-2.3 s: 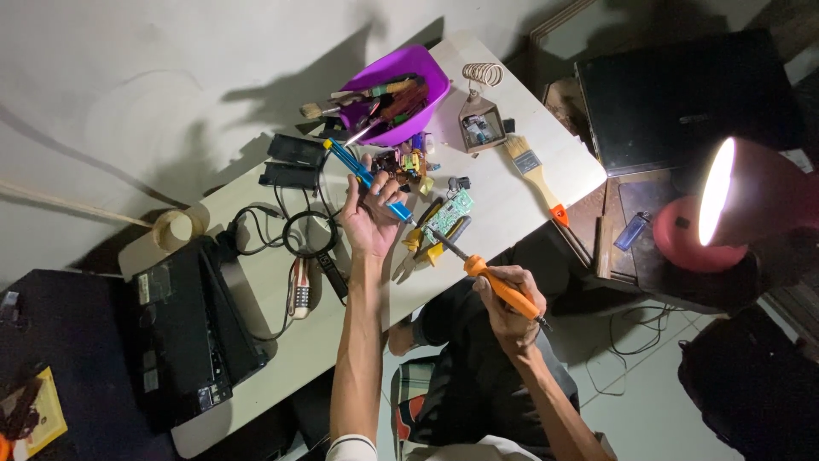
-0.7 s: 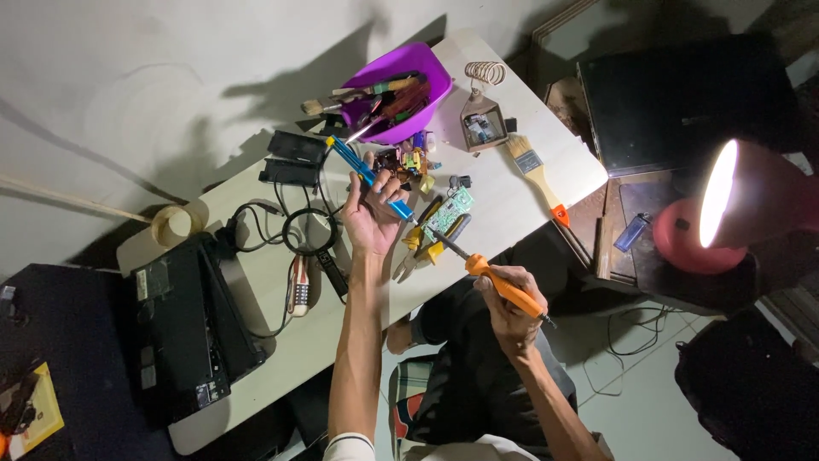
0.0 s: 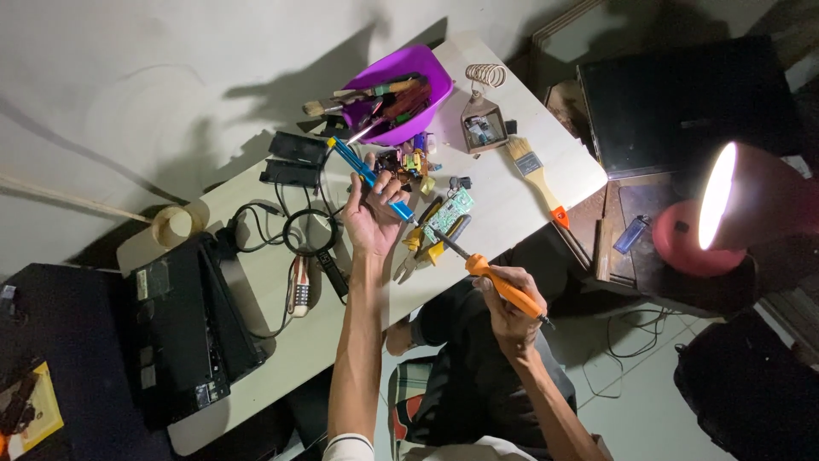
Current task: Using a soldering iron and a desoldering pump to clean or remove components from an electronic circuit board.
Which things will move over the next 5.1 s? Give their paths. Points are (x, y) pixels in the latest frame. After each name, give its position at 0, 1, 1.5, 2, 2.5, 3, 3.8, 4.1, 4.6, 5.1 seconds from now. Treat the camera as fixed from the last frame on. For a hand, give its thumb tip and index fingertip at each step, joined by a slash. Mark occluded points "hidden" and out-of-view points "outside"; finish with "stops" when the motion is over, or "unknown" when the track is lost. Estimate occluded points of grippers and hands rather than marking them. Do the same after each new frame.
orange-handled soldering iron: (491, 277) (490, 277) (490, 277) (493, 275) (494, 275) (494, 277) (550, 101) (542, 68) (543, 52) (534, 60)
blue desoldering pump: (371, 179) (372, 179) (372, 180) (373, 180) (372, 180) (372, 181) (378, 181) (389, 184) (388, 185) (403, 189)
left hand: (352, 175)/(372, 152) (354, 175)/(372, 152) (354, 175)/(372, 152) (354, 174)/(372, 151) (354, 175)/(372, 152) (354, 175)/(371, 153) (365, 171)/(379, 173) (385, 180)/(390, 177) (386, 178)/(388, 179) (400, 179)/(417, 180)
right hand: (482, 276)/(491, 266) (481, 278)/(489, 266) (479, 280)/(488, 268) (483, 276)/(491, 266) (486, 278)/(494, 265) (485, 278)/(494, 266) (553, 98)/(563, 96) (544, 62)/(556, 75) (541, 41)/(552, 59) (529, 54)/(535, 67)

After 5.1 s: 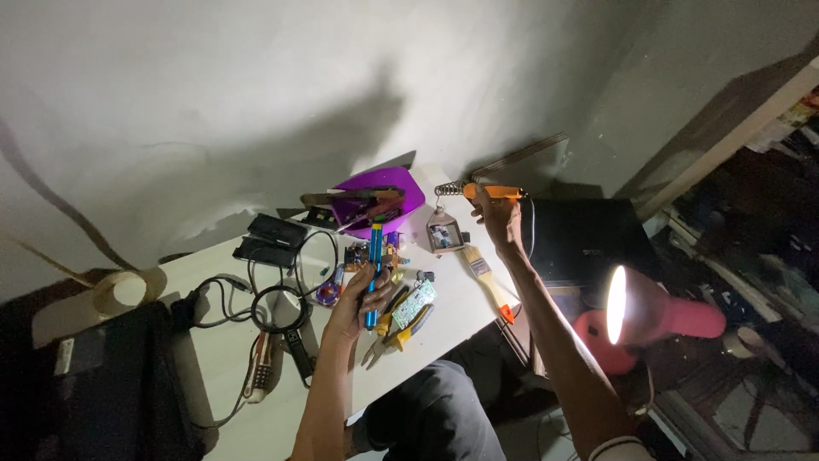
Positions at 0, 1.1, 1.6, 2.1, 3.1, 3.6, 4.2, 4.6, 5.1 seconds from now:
orange-handled soldering iron: (482, 191) (474, 207) stops
blue desoldering pump: (374, 275) (388, 355) (370, 356) (350, 358) (388, 388) (379, 382) (367, 372) (373, 373) (372, 382)
left hand: (372, 266)/(386, 269) (375, 324)/(380, 339) (304, 300)/(309, 295) (336, 295)/(343, 311) (371, 310)/(363, 340) (363, 315)/(353, 346) (348, 314)/(339, 341) (355, 312)/(350, 342) (349, 315)/(340, 345)
right hand: (477, 187)/(480, 196) (485, 375)/(476, 365) unknown

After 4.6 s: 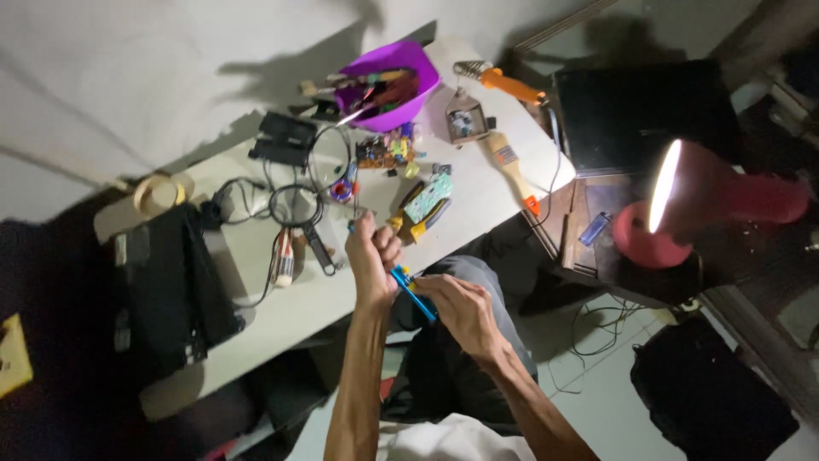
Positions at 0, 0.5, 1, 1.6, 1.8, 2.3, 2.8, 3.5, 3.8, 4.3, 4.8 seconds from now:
orange-handled soldering iron: (500, 82) (500, 82) (500, 82) (500, 82) (500, 82) (500, 82) (505, 92) (465, 262) stops
blue desoldering pump: (393, 271) (391, 280) (397, 283) (410, 264) (432, 261) (384, 215) (360, 154) (366, 164) stops
left hand: (373, 215)/(371, 244) (367, 218)/(362, 247) (372, 224)/(364, 253) (352, 239)/(362, 254) (386, 274)/(395, 275) (384, 232)/(388, 223) (351, 160)/(367, 152) (363, 167)/(367, 158) (360, 167)/(362, 158) (356, 167)/(359, 160) (363, 166)/(362, 159)
right hand: (436, 294)/(416, 287) (429, 301)/(410, 294) (432, 296)/(416, 291) (431, 278)/(426, 263) (441, 266)/(438, 251) (484, 157)/(492, 136) (513, 100)/(517, 103) (466, 264)/(478, 260) (458, 267)/(474, 266) stops

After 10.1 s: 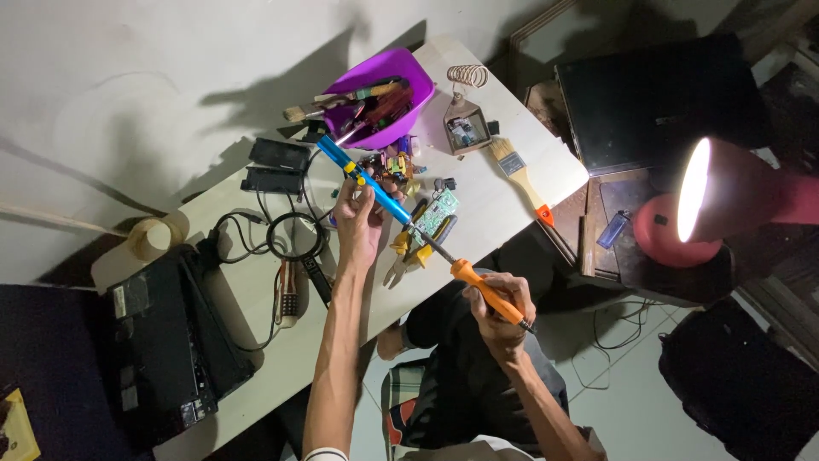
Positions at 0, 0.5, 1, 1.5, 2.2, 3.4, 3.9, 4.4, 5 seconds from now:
left hand: (371, 187)/(370, 171) (374, 187)/(372, 172) (374, 188)/(374, 172) (357, 183)/(370, 159) (348, 180)/(363, 151) (349, 183)/(377, 185) (351, 183)/(375, 177) (344, 187)/(367, 172) (331, 184)/(361, 170)

